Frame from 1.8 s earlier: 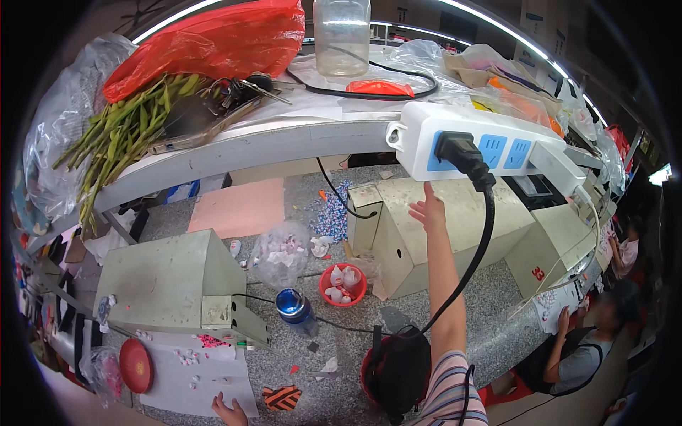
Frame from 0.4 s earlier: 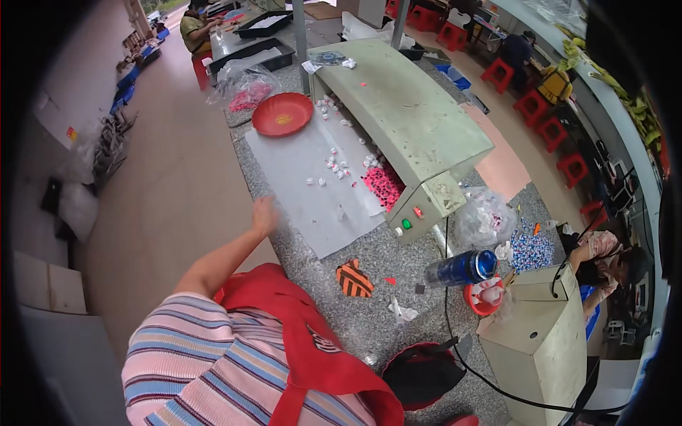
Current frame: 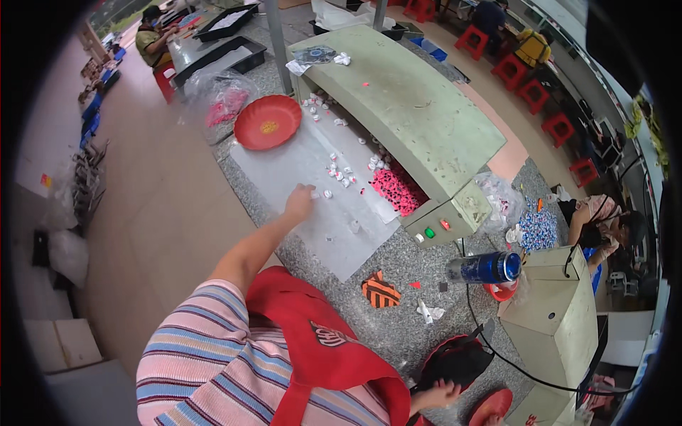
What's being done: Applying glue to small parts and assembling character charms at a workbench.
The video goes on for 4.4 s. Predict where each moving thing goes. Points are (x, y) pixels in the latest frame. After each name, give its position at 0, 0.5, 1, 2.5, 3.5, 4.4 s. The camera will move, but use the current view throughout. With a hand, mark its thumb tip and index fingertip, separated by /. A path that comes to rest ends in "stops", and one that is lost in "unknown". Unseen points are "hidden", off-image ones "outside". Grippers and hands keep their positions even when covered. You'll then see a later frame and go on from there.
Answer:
translucent glue squeeze bottle: (356, 227) (356, 227) (362, 244) (335, 205) (287, 212) (283, 216)
white cat-head charm: hidden hidden hidden (320, 185) (307, 176) (304, 180)
left hand: (310, 200)/(314, 190) (362, 164)/(370, 156) (351, 177)/(360, 168) (308, 177)/(332, 175) (301, 187)/(319, 162) (300, 188)/(308, 168)
right hand: (452, 385)/(459, 385) (348, 233)/(373, 232) (354, 242)/(366, 241) (328, 212)/(349, 204) (290, 223)/(308, 218) (290, 220)/(304, 212)

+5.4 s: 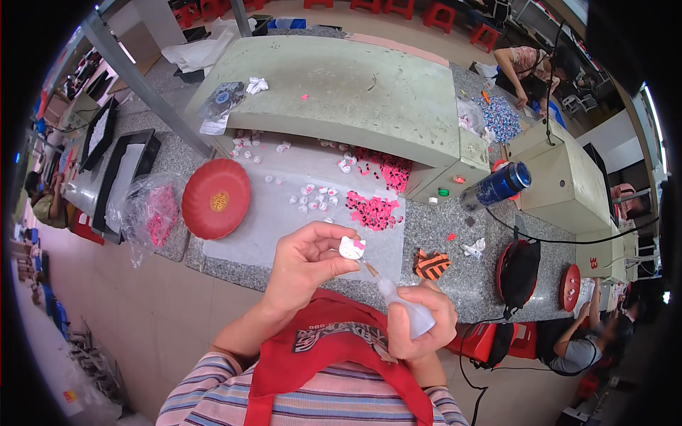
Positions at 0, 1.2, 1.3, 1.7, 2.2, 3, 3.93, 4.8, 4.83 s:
translucent glue squeeze bottle: (409, 311) (406, 236) (397, 226) (396, 235) (409, 253) (391, 268) (377, 239) (374, 250) (367, 249)
white cat-head charm: (352, 247) (358, 243) (356, 242) (348, 237) (349, 247) (350, 257) (348, 226) (338, 250) (333, 248)
small pink and black plastic piece: hidden hidden hidden hidden (386, 251) (357, 263) (353, 229) hidden hidden
left hand: (352, 263)/(349, 235) (357, 258)/(358, 239) (355, 256)/(355, 237) (345, 253)/(346, 232) (349, 261)/(349, 240) (344, 269)/(354, 247) (345, 234)/(350, 224) (337, 263)/(339, 253) (332, 261)/(335, 252)
right hand: (393, 301)/(409, 288) (395, 236)/(399, 234) (390, 231)/(396, 230) (387, 237)/(390, 231) (390, 251)/(393, 247) (359, 269)/(368, 254) (354, 240)/(357, 234) (349, 261)/(355, 253) (342, 257)/(347, 252)

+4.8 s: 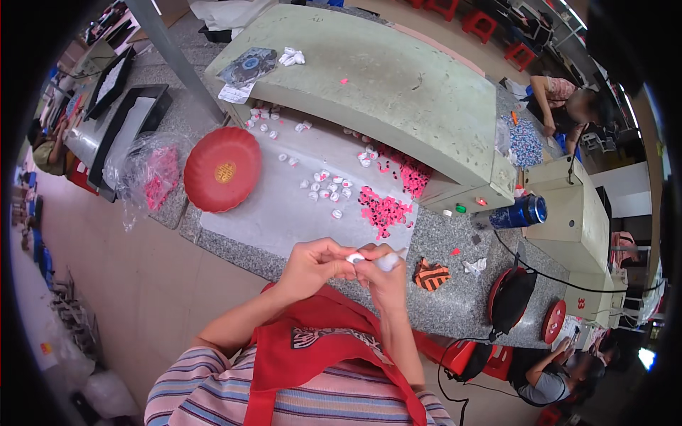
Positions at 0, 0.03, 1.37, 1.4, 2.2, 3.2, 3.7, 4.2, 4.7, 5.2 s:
translucent glue squeeze bottle: (388, 261) (379, 257) (423, 326) (422, 327) (414, 331) (423, 334) (422, 318) (416, 226) (431, 258) (427, 301)
white cat-head charm: (355, 258) (348, 255) (206, 172) stops
white cat-head charm: hidden hidden (374, 250) (375, 251) (368, 251) (365, 253) (367, 252) (369, 252) (364, 241) (370, 255)
small pink and black plastic piece: hidden hidden hidden hidden hidden hidden hidden hidden (405, 247) (384, 287)
left hand: (346, 266)/(351, 256) (341, 262)/(345, 253) (371, 271)/(381, 237) (373, 274)/(382, 239) (367, 270)/(377, 242) (363, 277)/(373, 241) unknown
right hand: (361, 267)/(367, 260) (353, 261)/(358, 255) (406, 317)/(430, 301) (403, 323)/(428, 309) (396, 319)/(413, 310) (409, 325)/(422, 314) (412, 312)/(421, 300) (414, 225)/(418, 224) (410, 251)/(409, 248) (389, 297)/(390, 289)

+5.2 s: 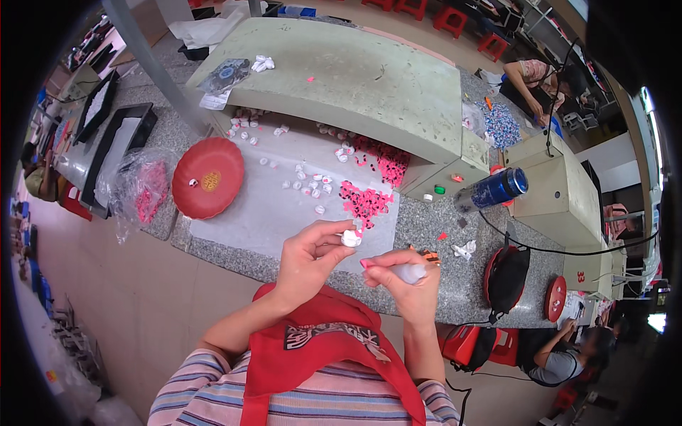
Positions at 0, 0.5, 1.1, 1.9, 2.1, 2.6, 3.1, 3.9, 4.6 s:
translucent glue squeeze bottle: (409, 273) (382, 248) (403, 257) (393, 263) (391, 259) (376, 242) (382, 249) (357, 229) (399, 288)
white cat-head charm: (351, 239) (346, 232) (342, 224) (351, 244) (349, 244) (349, 230) (345, 242) (194, 181) (194, 181)
white cat-head charm: (286, 184) (286, 184) (286, 184) (286, 184) (286, 184) (286, 184) (286, 184) (286, 184) (338, 220)
small pink and black plastic piece: (364, 263) (368, 249) (361, 244) (356, 247) (353, 247) (351, 229) (346, 245) hidden hidden
left hand: (346, 251)/(348, 224) (343, 245)/(344, 219) (336, 237)/(337, 211) (344, 251)/(355, 231) (343, 250)/(351, 233) (337, 224)/(344, 212) (335, 250)/(338, 235) (284, 188)/(282, 175) (338, 237)/(338, 202)
right hand: (371, 272)/(371, 264) (366, 252)/(369, 250) (374, 250)/(376, 245) (356, 256)/(362, 240) (357, 254)/(361, 240) (352, 235)/(358, 222) (346, 253)/(356, 238) (344, 232)/(352, 221) (379, 280)/(402, 262)

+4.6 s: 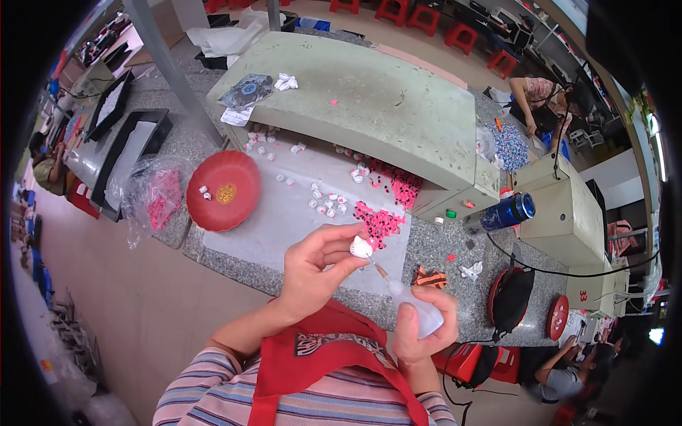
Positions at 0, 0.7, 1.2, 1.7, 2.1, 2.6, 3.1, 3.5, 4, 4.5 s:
translucent glue squeeze bottle: (417, 312) (410, 303) (417, 302) (418, 302) (401, 252) (397, 247) (414, 287) (416, 282) (410, 284) (390, 256)
white cat-head charm: (361, 247) (365, 244) (369, 242) (371, 240) (358, 221) (358, 232) (368, 263) (378, 258) (382, 250) (368, 226)
small pink and black plastic piece: hidden hidden hidden hidden hidden hidden (368, 270) (369, 268) (375, 269) (364, 244)
left hand: (360, 263)/(362, 230) (359, 259)/(360, 231) (360, 261)/(360, 233) (359, 262)/(361, 233) (348, 244)/(347, 220) (351, 252)/(349, 230) (358, 271)/(365, 247) (360, 268)/(374, 250) (364, 272)/(372, 249) (356, 245)/(361, 231)
right hand: (399, 305)/(420, 289) (395, 295)/(412, 281) (400, 294)/(417, 282) (404, 293)/(414, 283) (397, 248)/(399, 246) (382, 245)/(383, 242) (373, 278)/(380, 271) (379, 277)/(386, 271) (375, 277)/(384, 259) (363, 250)/(367, 241)

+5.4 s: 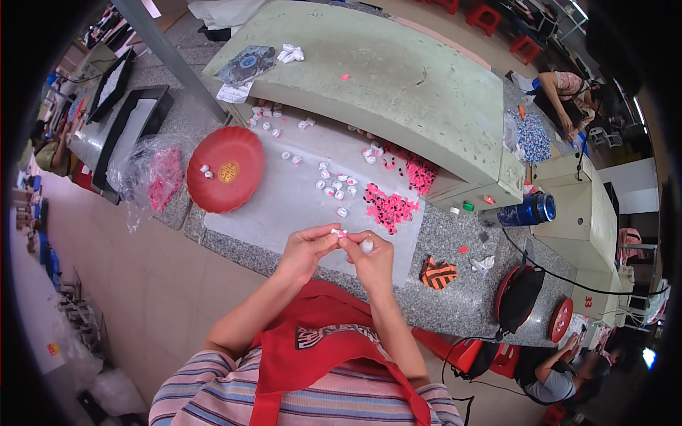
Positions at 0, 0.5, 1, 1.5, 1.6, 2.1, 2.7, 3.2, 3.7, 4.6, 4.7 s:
translucent glue squeeze bottle: (367, 246) (389, 235) (416, 263) (428, 336) (428, 334) (427, 329) (427, 332) (435, 303) (399, 231) (422, 297) (422, 297)
white cat-head charm: (339, 232) (208, 181) stops
white cat-head charm: (342, 212) (342, 212) (356, 212) (376, 254) (375, 256) (372, 250) (371, 251) (368, 245) (369, 237) (374, 262) (374, 264)
left hand: (333, 235)/(337, 225) (297, 179)/(294, 171) (355, 225)/(358, 200) (374, 272)/(378, 247) (375, 275)/(378, 249) (370, 268)/(376, 246) (371, 276)/(373, 243) (370, 264)/(372, 232) (371, 249)/(377, 221) (367, 279)/(375, 259) (366, 280)/(375, 260)
right hand: (344, 240)/(346, 240) (369, 228)/(371, 224) (407, 272)/(420, 253) (416, 330)/(432, 316) (413, 328)/(429, 314) (412, 319)/(431, 309) (414, 320)/(434, 311) (427, 298)/(435, 282) (389, 234)/(397, 230) (384, 285)/(391, 280) (385, 285)/(392, 279)

